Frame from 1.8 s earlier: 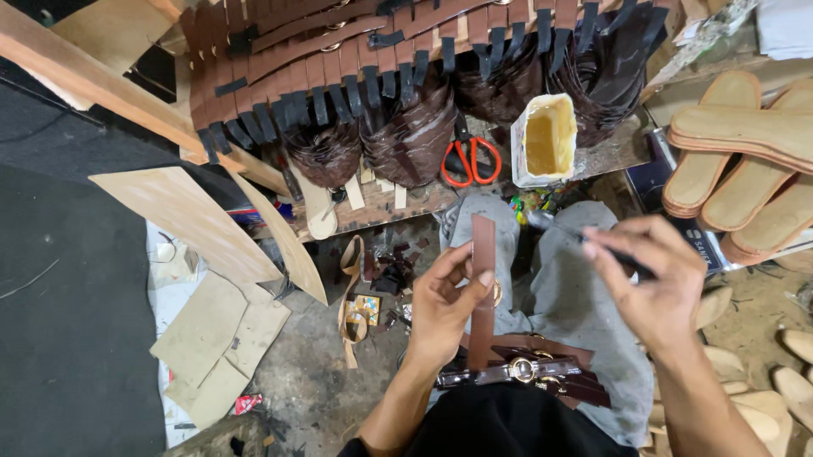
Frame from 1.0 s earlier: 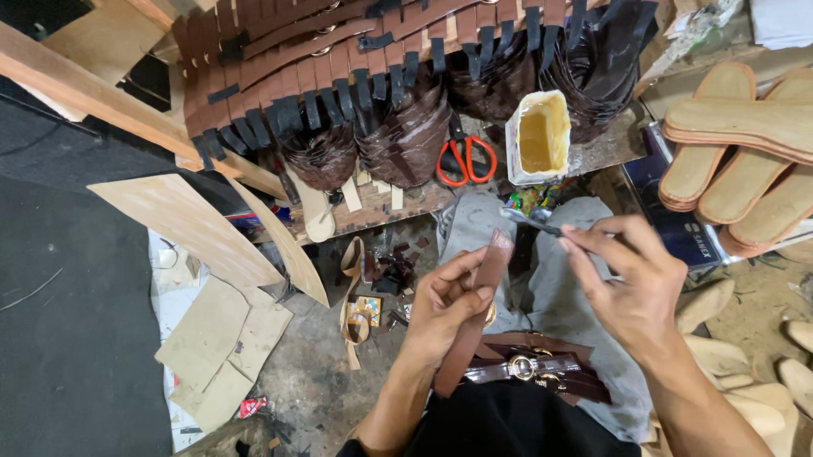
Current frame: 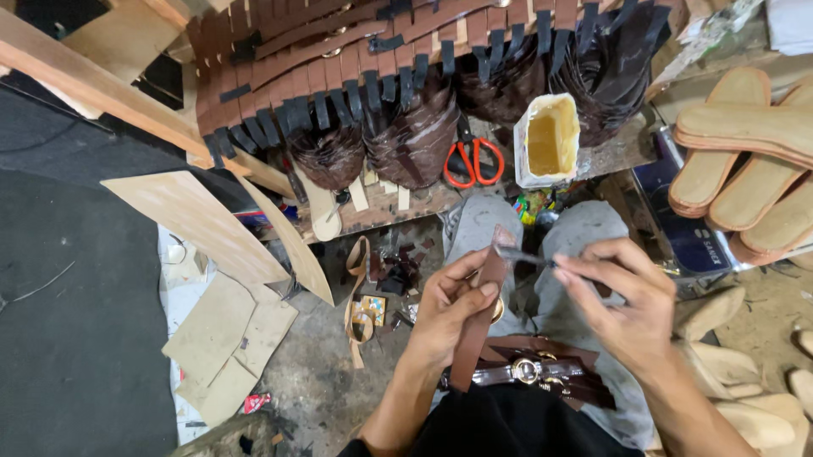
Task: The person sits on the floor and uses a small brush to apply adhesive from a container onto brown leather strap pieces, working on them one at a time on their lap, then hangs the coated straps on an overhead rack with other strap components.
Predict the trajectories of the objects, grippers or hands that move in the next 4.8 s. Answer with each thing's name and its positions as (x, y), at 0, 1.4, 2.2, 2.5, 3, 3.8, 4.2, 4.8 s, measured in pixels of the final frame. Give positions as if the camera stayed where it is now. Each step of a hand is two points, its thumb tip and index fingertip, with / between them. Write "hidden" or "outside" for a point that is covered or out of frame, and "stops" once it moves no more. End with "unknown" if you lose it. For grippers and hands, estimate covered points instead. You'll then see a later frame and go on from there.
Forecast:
small dark glue brush: (554, 264) (551, 267) (560, 271) (570, 265) (543, 269) (546, 268) (553, 252) (579, 241)
brown leather strap with buckle: (481, 308) (430, 260) (418, 259) (409, 263) (421, 264) (422, 262) (424, 257) (389, 230)
left hand: (493, 291)/(495, 254) (459, 254)/(469, 244) (448, 253)/(458, 246) (449, 252)/(456, 245) (452, 255)/(459, 250) (453, 256)/(459, 249) (458, 253)/(460, 247) (406, 241)/(395, 220)
right hand: (562, 271)/(566, 251) (556, 280)/(560, 255) (560, 274)/(568, 258) (569, 270)/(580, 250) (548, 279)/(553, 259) (548, 278)/(554, 258) (554, 262)/(561, 245) (576, 247)/(572, 238)

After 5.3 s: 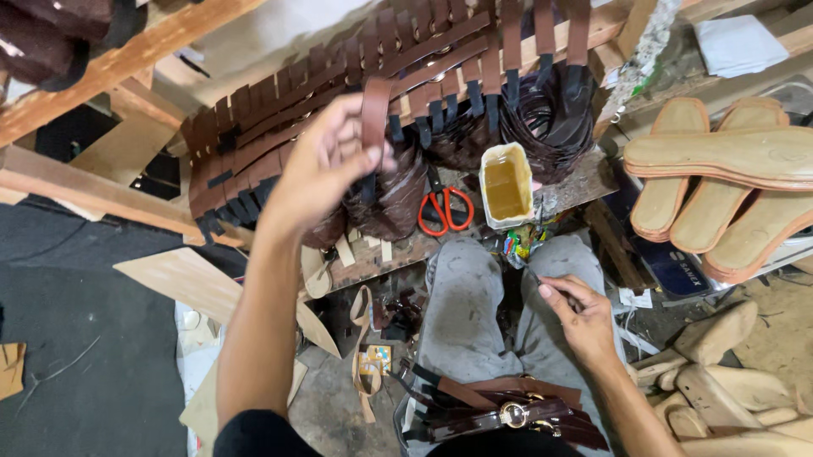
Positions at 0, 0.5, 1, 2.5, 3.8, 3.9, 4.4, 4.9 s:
small dark glue brush: (549, 287) (541, 298) (541, 302) (573, 270) (578, 194) (577, 211) (583, 279) (556, 282)
brown leather strap with buckle: (375, 117) (405, 19) (436, 41) stops
brown leather strap with buckle: hidden hidden hidden (527, 404) (450, 338) (464, 341) (484, 328) (485, 334)
left hand: (379, 152)/(382, 107) (374, 50)/(386, 19) (413, 69)/(407, 37) (545, 386)/(543, 377) (431, 325)/(452, 303) (445, 323)/(463, 301) (492, 319)/(485, 285) (494, 328)/(490, 282)
right hand: (542, 291)/(540, 282) (541, 306)/(538, 296) (540, 309)/(537, 299) (575, 278)/(568, 271) (567, 206)/(577, 206) (578, 216)/(583, 208) (574, 285)/(575, 265) (558, 298)/(557, 275)

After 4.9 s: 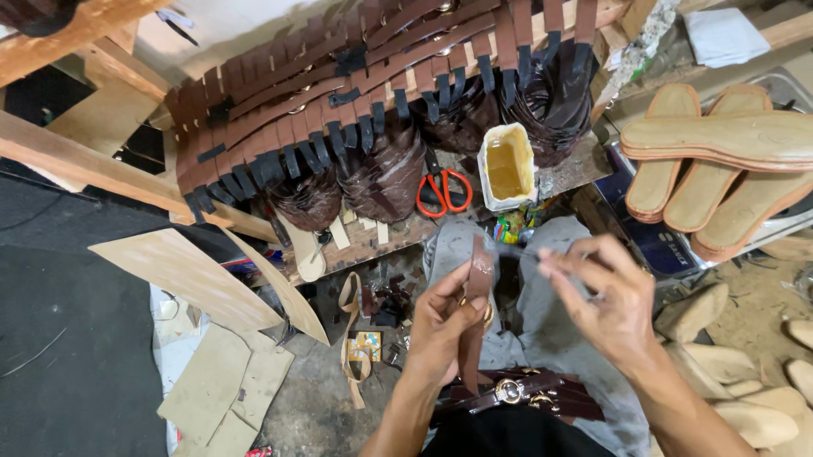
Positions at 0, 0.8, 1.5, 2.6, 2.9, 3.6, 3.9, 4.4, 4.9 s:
small dark glue brush: (546, 258) (549, 252) (546, 273) (552, 269) (527, 285) (545, 277) (546, 277) (523, 283) (538, 282)
brown leather strap with buckle: (475, 311) (475, 318) (468, 315) (402, 281) (422, 281) (404, 285) (404, 283) (411, 286) (405, 281)
left hand: (484, 305)/(480, 260) (481, 316)/(479, 267) (475, 314)/(481, 264) (444, 278)/(457, 280) (447, 279)/(456, 274) (422, 282)/(432, 272) (427, 279)/(435, 272) (439, 274)/(453, 277) (437, 273)/(449, 276)
right hand: (548, 273)/(548, 250) (555, 265)/(558, 246) (547, 280)/(550, 257) (550, 276)/(544, 253) (533, 295)/(532, 272) (546, 283)/(549, 264) (546, 282)/(549, 265) (531, 294)/(533, 276) (540, 289)/(540, 269)

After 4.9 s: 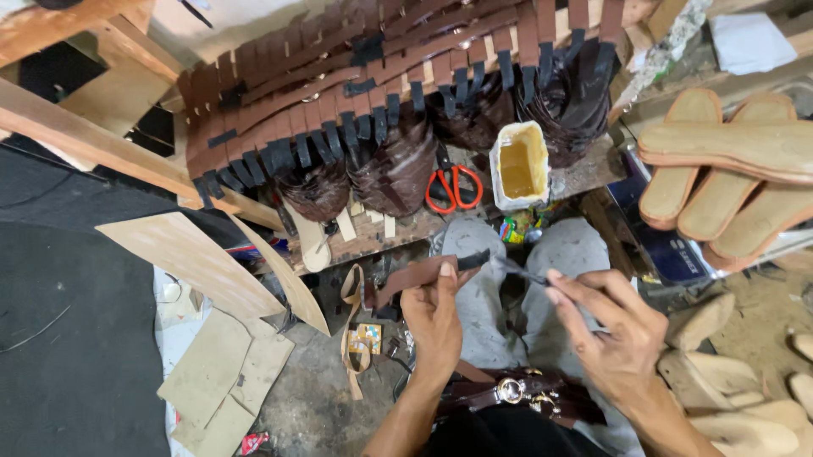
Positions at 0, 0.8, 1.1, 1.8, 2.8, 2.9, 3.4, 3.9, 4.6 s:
small dark glue brush: (549, 282) (566, 252) (554, 265) (534, 282) (560, 264) (560, 259) (570, 253) (539, 176) (554, 274)
brown leather strap with buckle: (413, 274) (406, 221) (474, 96) (569, 26) (576, 12) stops
brown leather strap with buckle: hidden hidden hidden hidden (515, 380) (519, 377) (519, 326) (457, 310) (475, 298)
left hand: (446, 268)/(457, 272) (451, 248)/(435, 227) (482, 139)/(496, 90) (522, 46)/(530, 27) (507, 390)/(515, 375) (515, 385)/(521, 375) (516, 340)/(522, 331) (467, 313)/(454, 296) (486, 289)/(485, 256)
right hand: (551, 290)/(552, 270) (564, 258)/(564, 249) (550, 270)/(551, 260) (530, 286)/(532, 272) (553, 267)/(554, 257) (556, 266)/(557, 255) (569, 259)/(569, 251) (530, 179)/(536, 176) (552, 282)/(554, 258)

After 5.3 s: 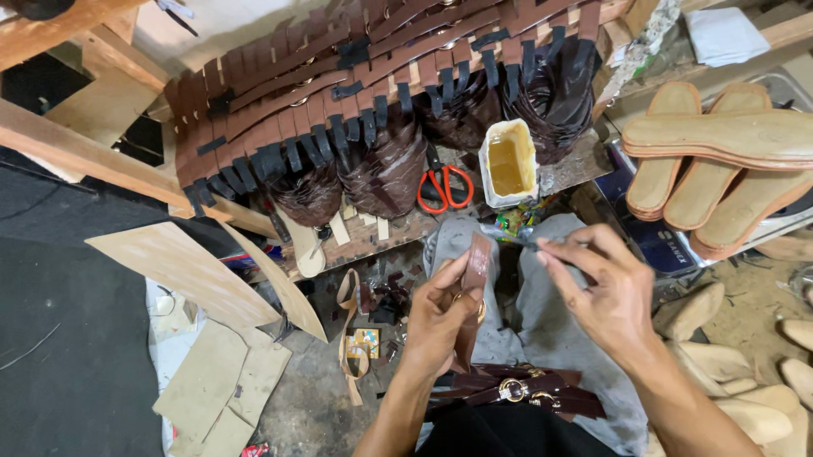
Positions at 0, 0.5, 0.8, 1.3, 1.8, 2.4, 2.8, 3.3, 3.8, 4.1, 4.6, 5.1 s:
small dark glue brush: (544, 249) (543, 253) (536, 298) (536, 266) (524, 278) (532, 261) (547, 262) (529, 275) (552, 241) (538, 260) (523, 254) (517, 252)
brown leather strap with buckle: (469, 302) (472, 308) (438, 285) (438, 280) (400, 282) (393, 288) (393, 287) (399, 283) (422, 251) (478, 136) outside outside
left hand: (482, 294)/(478, 250) (479, 303)/(474, 264) (418, 263)/(416, 254) (485, 276)/(488, 273) (445, 266)/(458, 266) (432, 267)/(435, 269) (437, 268)/(441, 272) (441, 265)/(444, 269) (458, 292)/(428, 241) (438, 171)/(447, 150) outside (491, 2)/outside
right hand: (545, 259)/(547, 240) (548, 263)/(548, 244) (517, 321)/(510, 289) (527, 286)/(529, 264) (532, 286)/(530, 264) (539, 274)/(538, 255) (546, 272)/(548, 252) (536, 283)/(537, 260) (551, 247)/(550, 236) (529, 257)/(533, 243) (520, 256)/(524, 241) (517, 258)/(519, 243)

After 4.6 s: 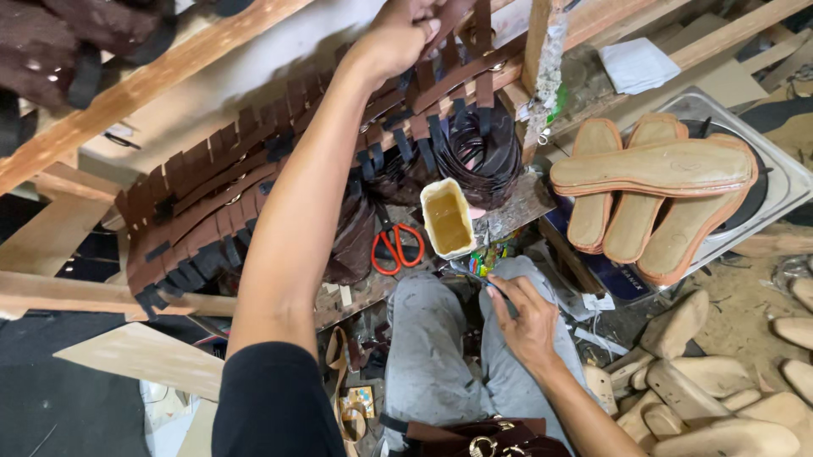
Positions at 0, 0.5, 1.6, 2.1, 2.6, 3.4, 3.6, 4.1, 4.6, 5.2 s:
small dark glue brush: (493, 287) (487, 286) (521, 256) (486, 202) (517, 219) (485, 302) (482, 312) (493, 311) (488, 319) (499, 340)
brown leather strap with buckle: (445, 20) (453, 51) (346, 119) stops
brown leather strap with buckle: hidden hidden (514, 417) (430, 361) (422, 352) (443, 361) (442, 364) (445, 363) (445, 370) (418, 330)
left hand: (441, 23)/(457, 3) (418, 60)/(429, 30) (523, 426)/(521, 413) (423, 333)/(429, 304) (412, 327)/(417, 314) (447, 334)/(436, 302) (447, 337)/(434, 303) (438, 330)/(434, 298) (447, 342)/(434, 309) (389, 310)/(376, 292)
right hand: (491, 290)/(491, 274) (488, 291)/(487, 276) (518, 263)/(519, 245) (489, 209)/(490, 207) (516, 229)/(516, 220) (494, 314)/(487, 292) (490, 316)/(483, 296) (499, 317)/(496, 295) (503, 322)/(495, 303) (494, 359)/(478, 324)

